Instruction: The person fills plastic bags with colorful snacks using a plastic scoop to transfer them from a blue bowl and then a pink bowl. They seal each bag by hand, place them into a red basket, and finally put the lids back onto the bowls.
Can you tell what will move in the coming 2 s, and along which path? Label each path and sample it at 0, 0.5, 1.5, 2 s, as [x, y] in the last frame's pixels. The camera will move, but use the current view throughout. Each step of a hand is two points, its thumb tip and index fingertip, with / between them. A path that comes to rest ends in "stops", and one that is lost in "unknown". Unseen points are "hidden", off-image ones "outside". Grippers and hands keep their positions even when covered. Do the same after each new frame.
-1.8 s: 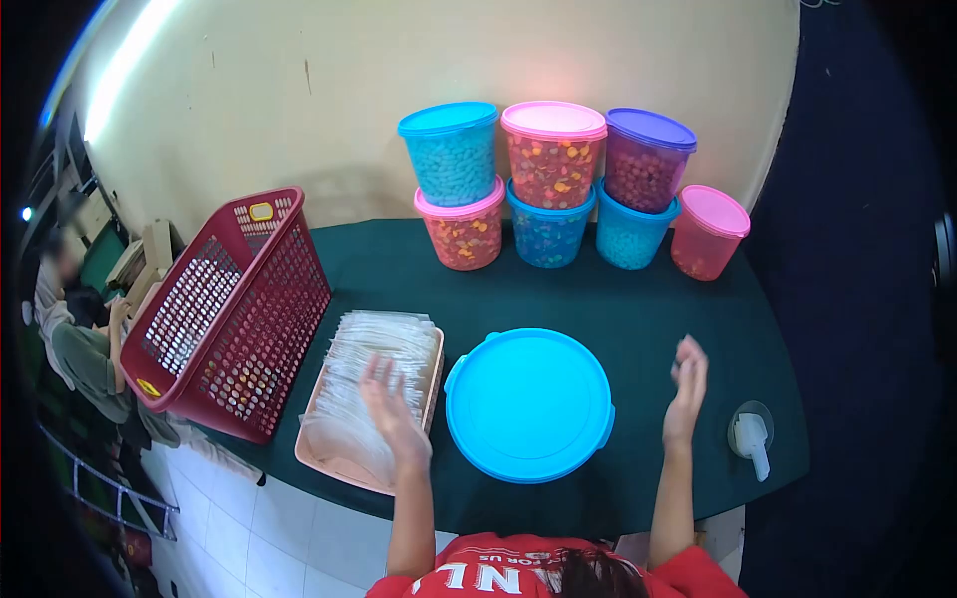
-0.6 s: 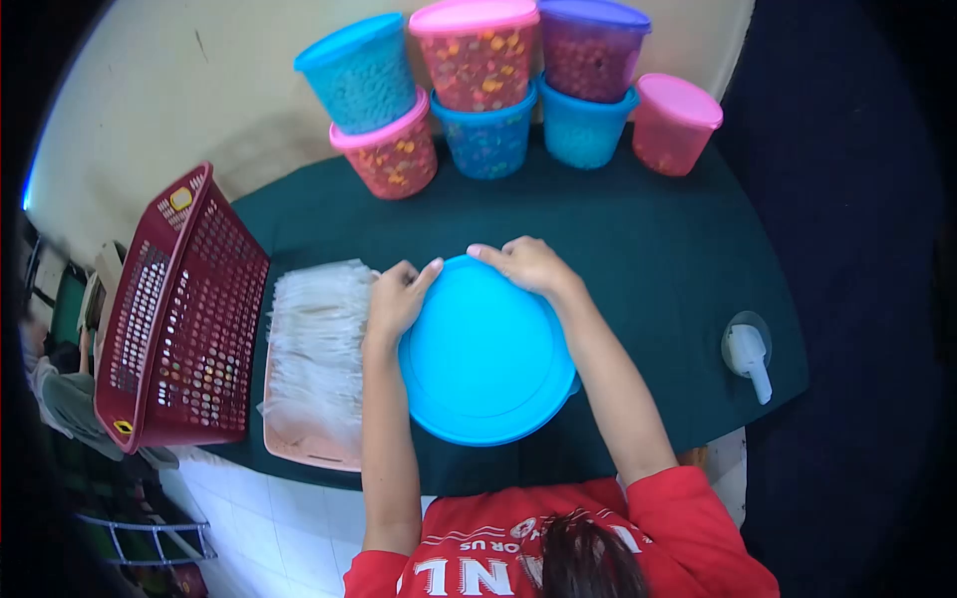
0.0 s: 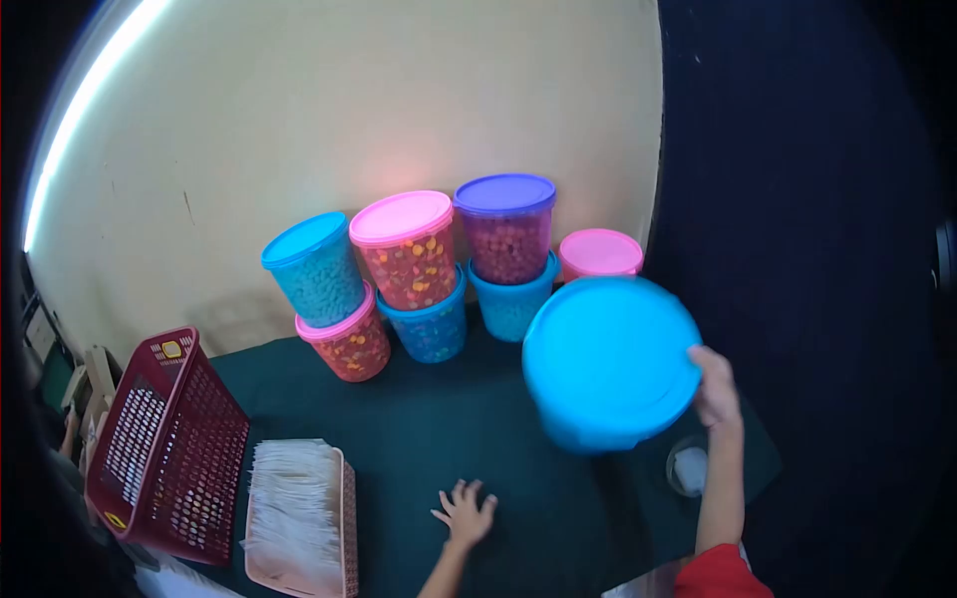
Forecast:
blue lidded tub: [610, 363] [602, 205] [594, 212] [594, 212]
right hand: [692, 345]/[684, 354] [639, 182]/[630, 196] [402, 220]/[440, 256] [406, 223]/[419, 239]

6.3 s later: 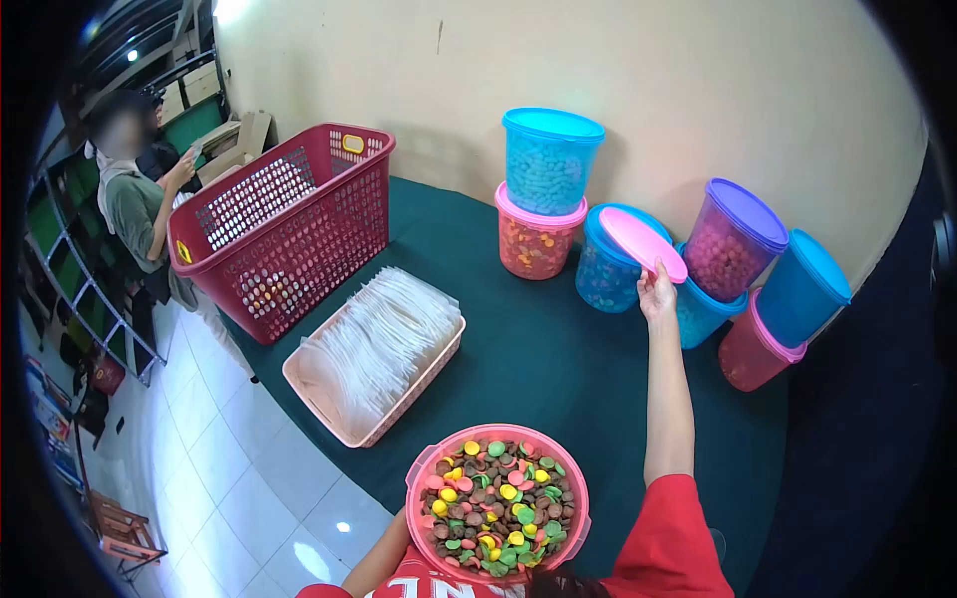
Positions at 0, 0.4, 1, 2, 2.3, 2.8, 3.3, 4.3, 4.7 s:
clear plastic zip bag: hidden hidden hidden [318, 382] [322, 380] [320, 442] [377, 486] [461, 503] [481, 482]
right hand: [654, 257]/[651, 262] [604, 330]/[599, 320] [591, 504]/[581, 496] [331, 408]/[342, 394] [342, 399]/[355, 392] [329, 472]/[337, 455] [385, 543]/[388, 539] [502, 550]/[507, 531] [514, 522]/[521, 495]

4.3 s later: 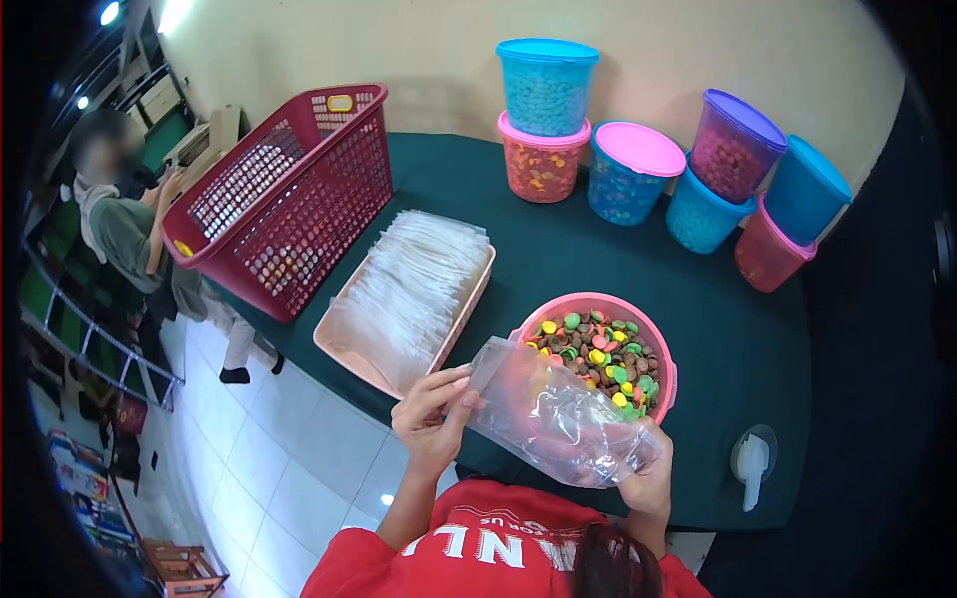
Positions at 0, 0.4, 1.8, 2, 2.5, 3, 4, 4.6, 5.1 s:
clear plastic zip bag: [556, 416] [565, 392] [440, 391] [461, 386] [482, 394] [490, 411] hidden [487, 424] [449, 416]
translucent plastic scoop: [752, 466] [752, 466] [755, 463] [757, 461] [745, 425] [638, 402] [639, 421] [652, 425] [652, 425]
left hand: [471, 396]/[466, 381] [489, 374]/[486, 374] [467, 416]/[447, 344] [483, 424]/[468, 347] [496, 433]/[492, 355] [501, 451]/[507, 369] unknown
right hand: [604, 457]/[606, 435] [607, 426]/[608, 397] [749, 483]/[760, 487] [758, 475]/[766, 478] [779, 414]/[774, 402] [627, 397]/[652, 374] [650, 432]/[667, 403] [558, 395]/[570, 354] [617, 399]/[627, 394]

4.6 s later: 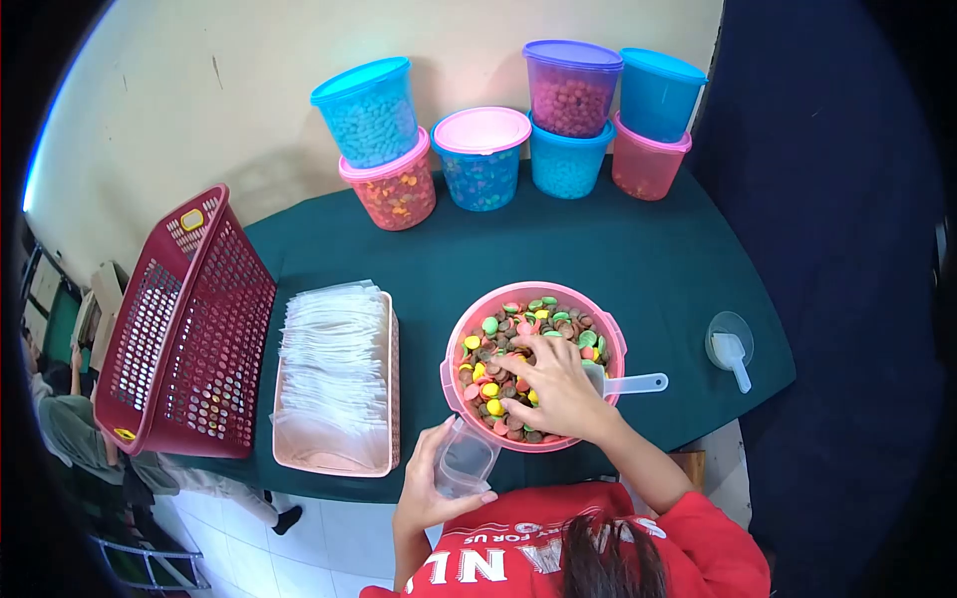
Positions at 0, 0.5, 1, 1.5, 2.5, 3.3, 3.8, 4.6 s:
clear plastic zip bag: [465, 462] [427, 472] [439, 467] [456, 455] [502, 409] [498, 411] [514, 402] [411, 427]
translucent plastic scoop: [610, 384] [610, 384] [610, 384] [610, 372] [609, 353] [553, 359] [565, 351] [627, 311]
left hand: [495, 497]/[453, 421] [455, 510]/[419, 437] [454, 512]/[438, 432] [479, 489]/[443, 416] [525, 450]/[493, 373] [538, 437]/[506, 367] [553, 428]/[521, 358] [347, 450]/[395, 367]
right hand: [513, 401]/[502, 360] [569, 376]/[576, 367] [539, 379]/[540, 367] [583, 368]/[577, 352] [679, 330]/[662, 342] [580, 304]/[578, 330] [592, 286]/[590, 311] [676, 285]/[652, 307]

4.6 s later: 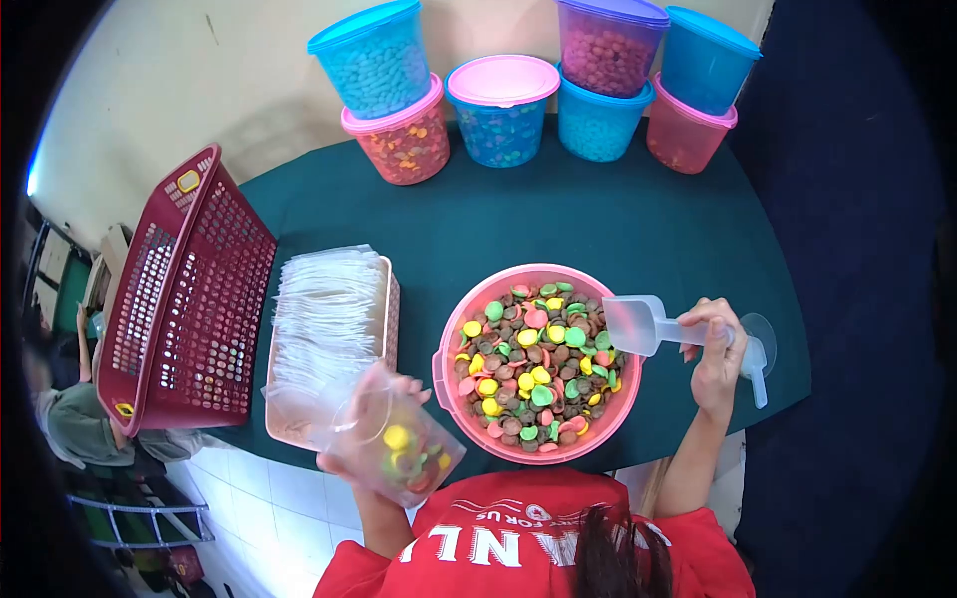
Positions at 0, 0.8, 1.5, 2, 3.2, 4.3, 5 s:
clear plastic zip bag: [389, 441] [402, 433] [437, 407] [470, 406] [473, 415] [520, 444] [535, 440]
translucent plastic scoop: [655, 327] [600, 365] [574, 365] [585, 372] [586, 357] stops
left hand: [317, 468]/[376, 368] [317, 428]/[390, 358] [472, 450]/[425, 352] [495, 449]/[467, 362] [505, 460]/[456, 380] [479, 420]/[488, 411] [498, 389]/[494, 393]
right hand: [720, 312]/[685, 327] [657, 347]/[633, 356] [632, 358]/[607, 361] [675, 329]/[645, 349] [644, 353]/[655, 345] [563, 404]/[545, 405] [571, 386]/[562, 382]

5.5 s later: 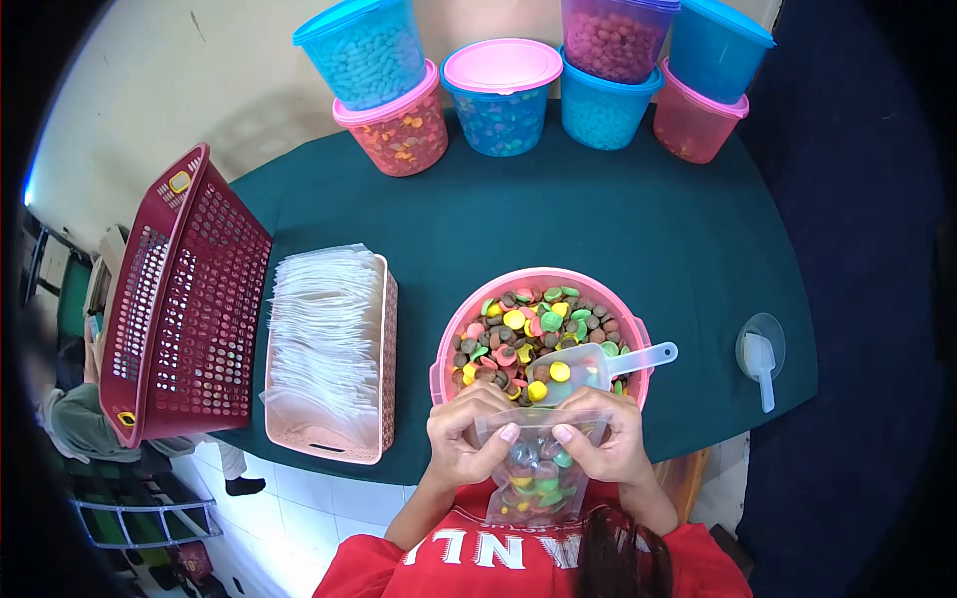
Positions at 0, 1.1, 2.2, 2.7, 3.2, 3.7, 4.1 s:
clear plastic zip bag: [535, 466] [556, 497] [388, 488] [235, 295] [178, 386] stops
clear plastic zip bag: hidden hidden hidden hidden [220, 440] [301, 420] [298, 407]
left hand: [518, 430]/[513, 423] [530, 560]/[531, 547] [267, 524]/[266, 521] [183, 499]/[159, 461] [225, 478]/[220, 458] [241, 467]/[239, 451] [266, 476]/[256, 464]
right hand: [557, 433]/[557, 424] [527, 534]/[542, 514] [307, 522]/[281, 518] [175, 432]/[169, 405] [202, 402]/[191, 380] [322, 419]/[324, 410] [314, 444]/[323, 438]

